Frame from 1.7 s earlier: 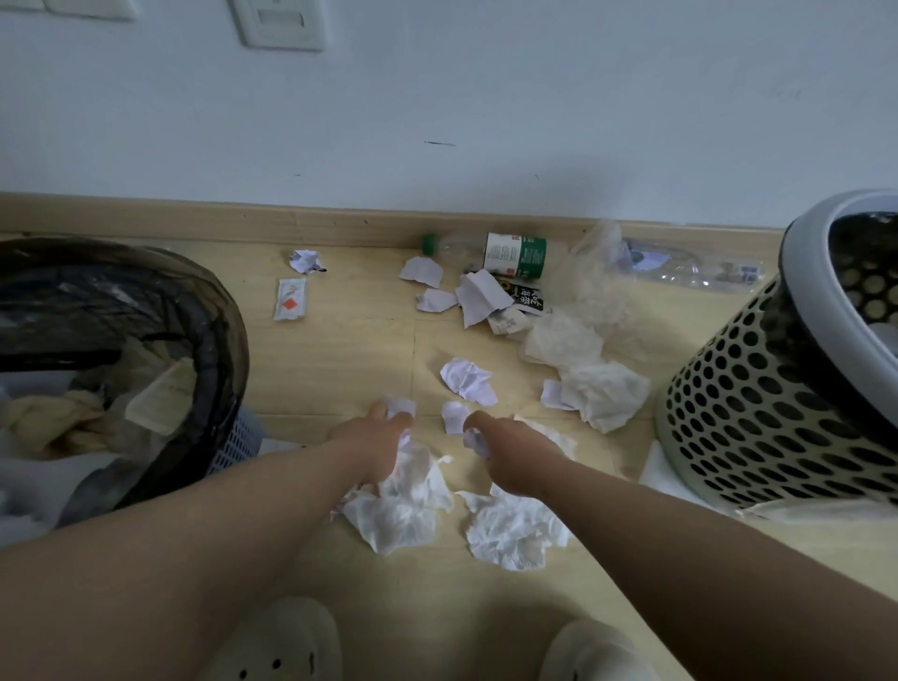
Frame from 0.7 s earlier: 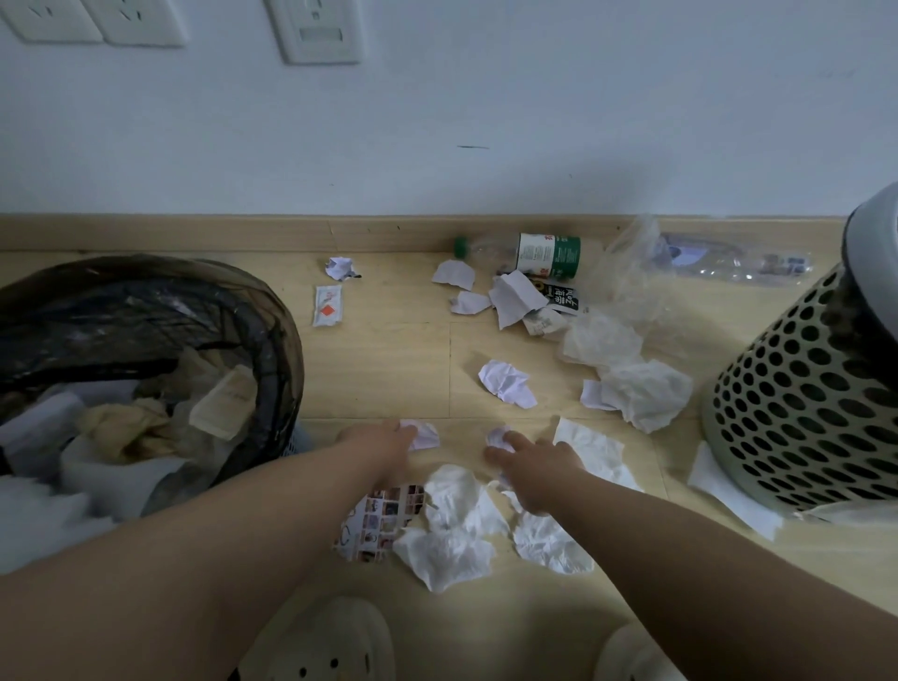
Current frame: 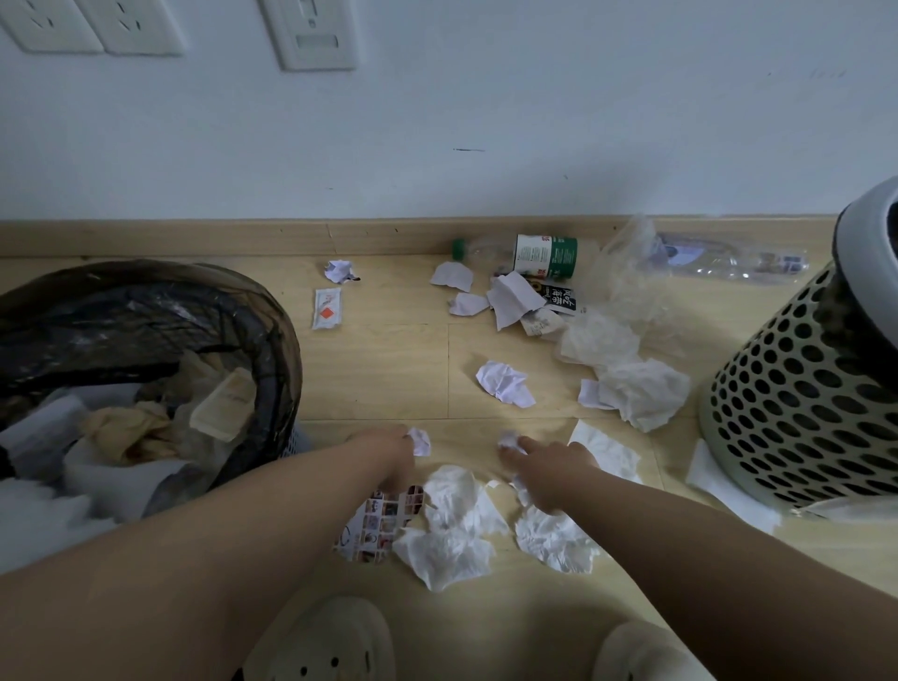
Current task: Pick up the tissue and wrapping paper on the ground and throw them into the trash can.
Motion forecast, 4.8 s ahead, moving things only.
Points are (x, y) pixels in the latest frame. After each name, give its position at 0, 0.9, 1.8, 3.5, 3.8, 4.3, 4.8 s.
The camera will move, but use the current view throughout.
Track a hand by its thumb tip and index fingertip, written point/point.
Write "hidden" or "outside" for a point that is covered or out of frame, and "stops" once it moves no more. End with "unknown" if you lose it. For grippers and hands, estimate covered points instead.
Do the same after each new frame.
small white paper scraps: (418, 442) (436, 414) (470, 466) hidden hidden hidden hidden
small white paper scraps: (509, 444) (505, 429) (533, 439) (230, 361) (196, 359) (190, 361) (185, 362)
left hand: (386, 471)/(407, 428) (418, 410)/(419, 416) (443, 460)/(445, 453) (10, 387)/(30, 413) (11, 314)/(60, 353) (258, 245)/(275, 244) (560, 348)/(562, 348)
right hand: (520, 478)/(498, 441) (513, 420)/(512, 437) (538, 428)/(539, 435) (163, 283)/(114, 333) (152, 255)/(145, 315) (342, 257)/(326, 275) (616, 355)/(610, 366)

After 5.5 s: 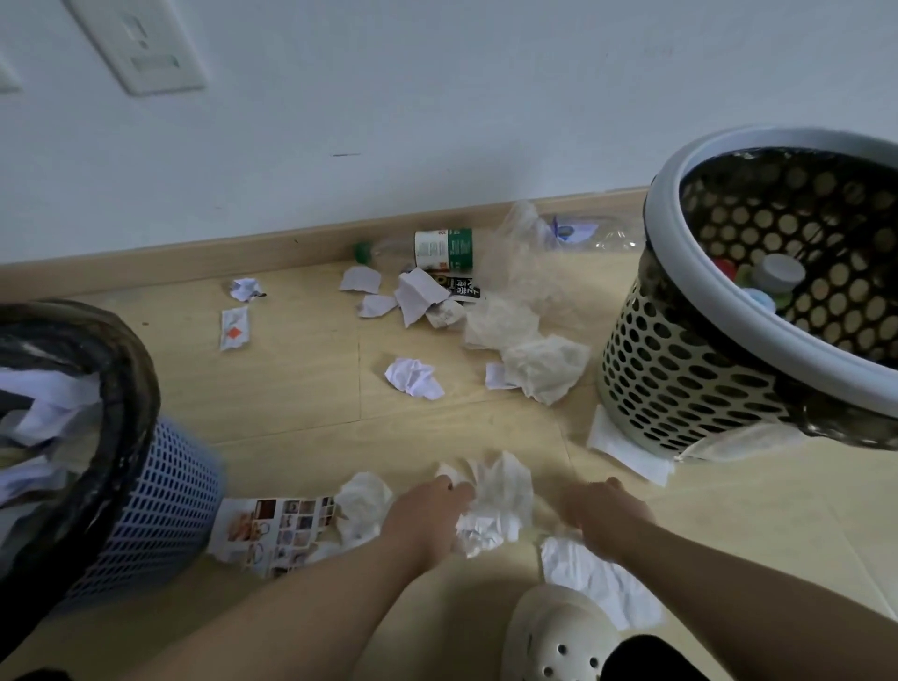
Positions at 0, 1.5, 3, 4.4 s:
crumpled white tissue: (361, 511) (416, 465) outside outside
crumpled white tissue: (491, 501) (482, 441) outside (31, 452)
white tissue: (600, 580) (516, 532) hidden (543, 492)
left hand: (458, 526)/(470, 492) (446, 420)/(460, 405) outside (368, 384)/(393, 373)
right hand: (586, 519)/(570, 502) (530, 516)/(515, 497) outside (483, 391)/(488, 384)

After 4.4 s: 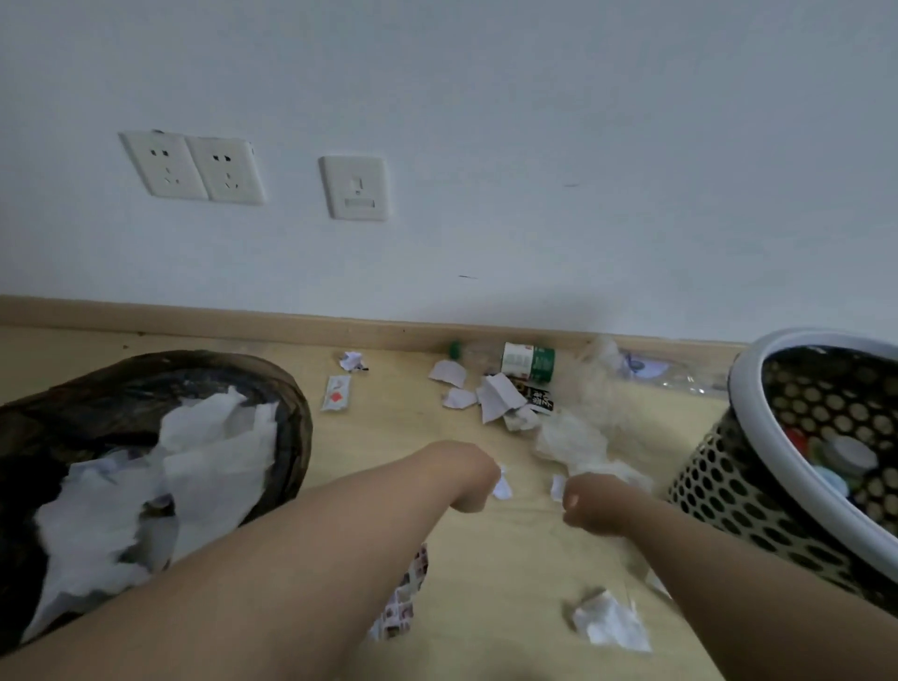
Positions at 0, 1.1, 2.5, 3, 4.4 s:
crumpled off-white tissue: (622, 475) (598, 482) (530, 519) (517, 460) (193, 450)
thin off-white tissue: (570, 438) (570, 438) (463, 503) (456, 531) (187, 378)
left hand: (474, 477)/(488, 470) (471, 539)/(476, 509) (437, 477)/(446, 486) (433, 540)/(453, 510) (173, 387)/(185, 358)
right hand: (564, 505)/(564, 499) (596, 498)/(589, 492) (564, 516)/(561, 524) (527, 440)/(525, 438) (204, 408)/(219, 413)

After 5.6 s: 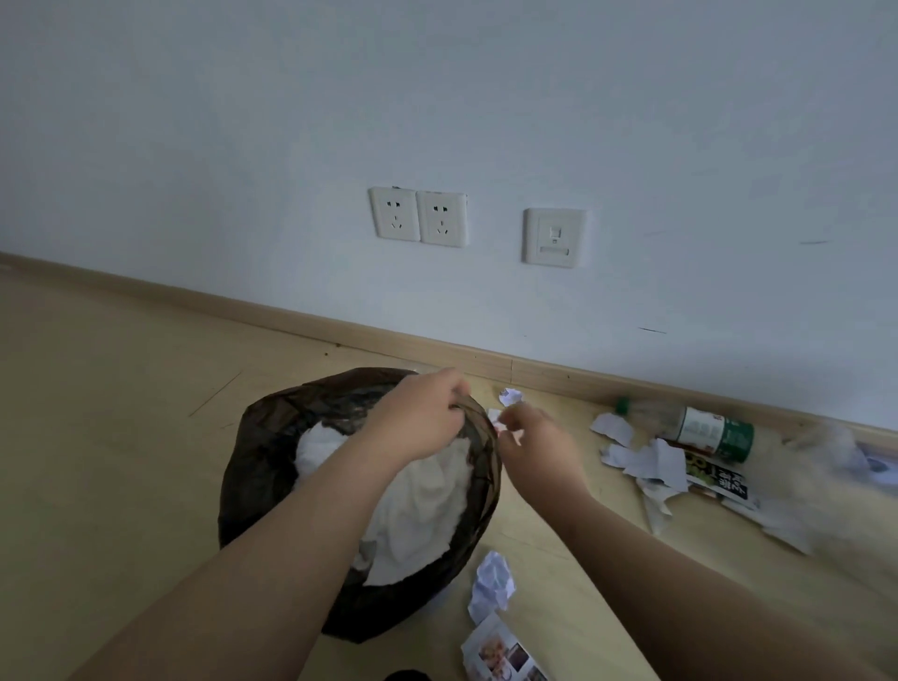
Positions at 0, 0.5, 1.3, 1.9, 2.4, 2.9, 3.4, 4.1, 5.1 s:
small white paper slip: hidden hidden outside outside outside (586, 644) (585, 591) (633, 571) (613, 581)
picture-printed wrapping paper: (502, 654) (502, 654) outside (553, 611) (511, 676) (526, 646) (577, 604) (654, 555) (617, 552)
flat folded white napkin: outside outside outside outside outside outside outside outside (702, 578)
left hand: (455, 406)/(470, 388) (579, 661)/(594, 600) (503, 661)/(511, 663) (520, 593)/(515, 584) (483, 625)/(498, 618) (489, 612)/(500, 615) (592, 592)/(583, 584) (625, 549)/(638, 541) (605, 553)/(611, 532)
right hand: (506, 427)/(499, 419) (657, 630)/(649, 582) outside/(604, 634) outside/(613, 660) outside (580, 665)/outside (571, 611)/(573, 595) outside (709, 582)/(717, 567)

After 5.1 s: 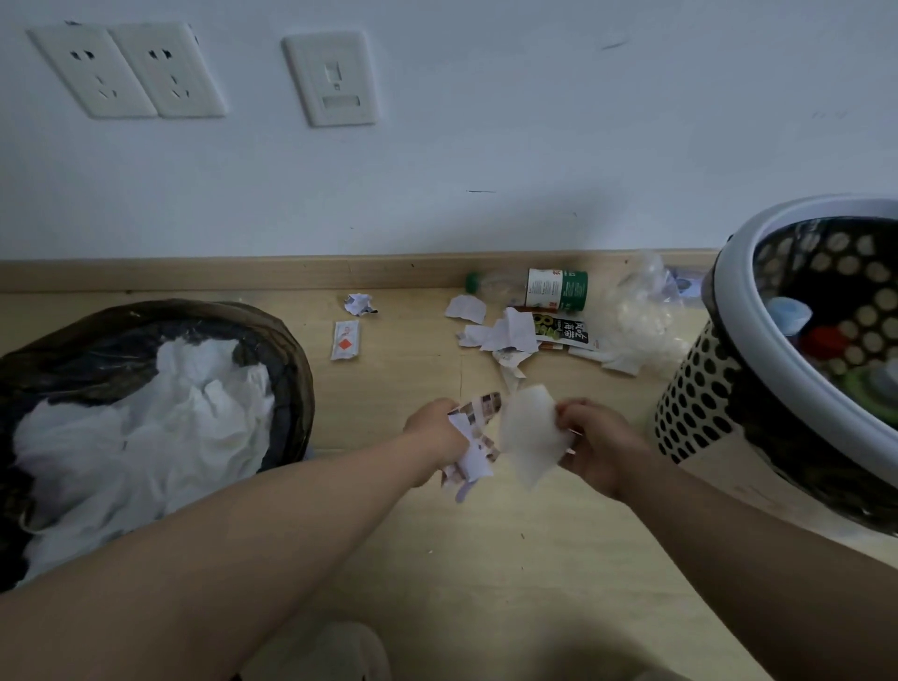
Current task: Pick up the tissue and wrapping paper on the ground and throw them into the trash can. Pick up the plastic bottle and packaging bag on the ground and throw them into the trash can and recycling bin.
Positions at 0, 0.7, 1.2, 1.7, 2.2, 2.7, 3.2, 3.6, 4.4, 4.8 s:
small white paper slip: (471, 458) (313, 345) hidden hidden hidden hidden hidden hidden hidden hidden
picture-printed wrapping paper: (474, 428) (311, 238) (239, 280) (168, 321) (97, 361) stops
flat folded white napkin: (533, 434) (326, 250) (250, 311) (187, 362) (135, 404) stops
green-label plastic bottle: (543, 288) (543, 288) (543, 288) (543, 288) (543, 288) (543, 288) (543, 288) (542, 285) (493, 314) (457, 336)
clear plastic bag: (638, 316) (638, 316) (638, 316) (638, 316) (638, 316) (638, 316) (638, 316) (638, 332) (545, 342) (516, 370)
black and white snack packet: (561, 329) (561, 329) (561, 329) (561, 329) (561, 329) (561, 329) (561, 329) (561, 329) (561, 329) (473, 423)
folded white paper piece: (511, 331) (511, 331) (511, 331) (511, 331) (511, 331) (511, 331) (511, 331) (511, 331) (453, 407) (413, 517)
left hand: (461, 434)/(466, 412) (305, 275)/(313, 259) (117, 426)/(114, 373) (153, 397)/(157, 341) (333, 248)/(358, 232) (475, 322)/(484, 308) (500, 292)/(493, 288) (526, 301)/(522, 264) (478, 336)/(466, 297) (481, 410)/(463, 384)
right hand: (553, 429)/(556, 414) (334, 285)/(340, 263) (170, 379)/(156, 342) (213, 381)/(209, 362) (422, 293)/(418, 282) (564, 351)/(568, 335) (592, 332)/(615, 287) (601, 342)/(621, 331) (531, 376)/(532, 390) (518, 413)/(520, 419)

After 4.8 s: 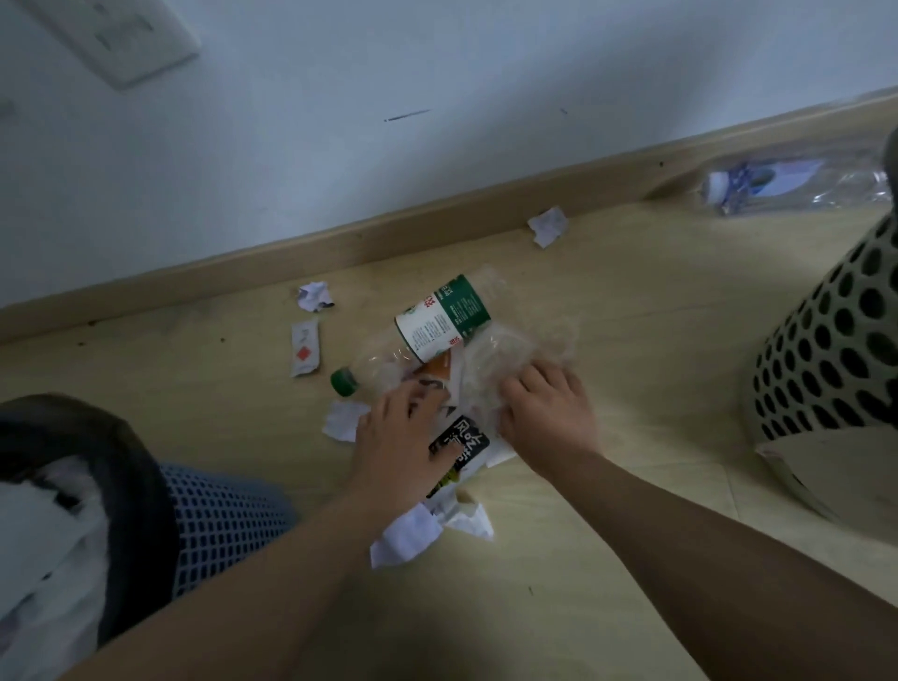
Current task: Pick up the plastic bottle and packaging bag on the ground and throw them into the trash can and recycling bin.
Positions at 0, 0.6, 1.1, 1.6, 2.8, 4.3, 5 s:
clear plastic bag: (512, 358) (552, 419) (399, 304) (416, 335) (352, 457) (357, 469) (318, 367)
black and white snack packet: (456, 449) (429, 474) (367, 444) (381, 423) (309, 432) hidden hidden
orange snack wrapper: (435, 371) (435, 371) (435, 371) (435, 371) (435, 371) (411, 484) (325, 400)
wrinkled square tissue: (498, 452) (527, 522) (527, 522) (527, 522) (527, 522) (527, 522) hidden
left hand: (461, 434)/(442, 393) (419, 473)/(416, 452) (328, 442)/(346, 400) (342, 412)/(356, 391) (291, 458)/(302, 437) (290, 450)/(288, 417) (227, 381)/(246, 362)
right hand: (513, 429)/(520, 431) (523, 466)/(537, 462) (370, 382)/(365, 407) (426, 387)/(412, 336) (448, 458)/(437, 417) (405, 451)/(407, 477) (241, 385)/(209, 406)

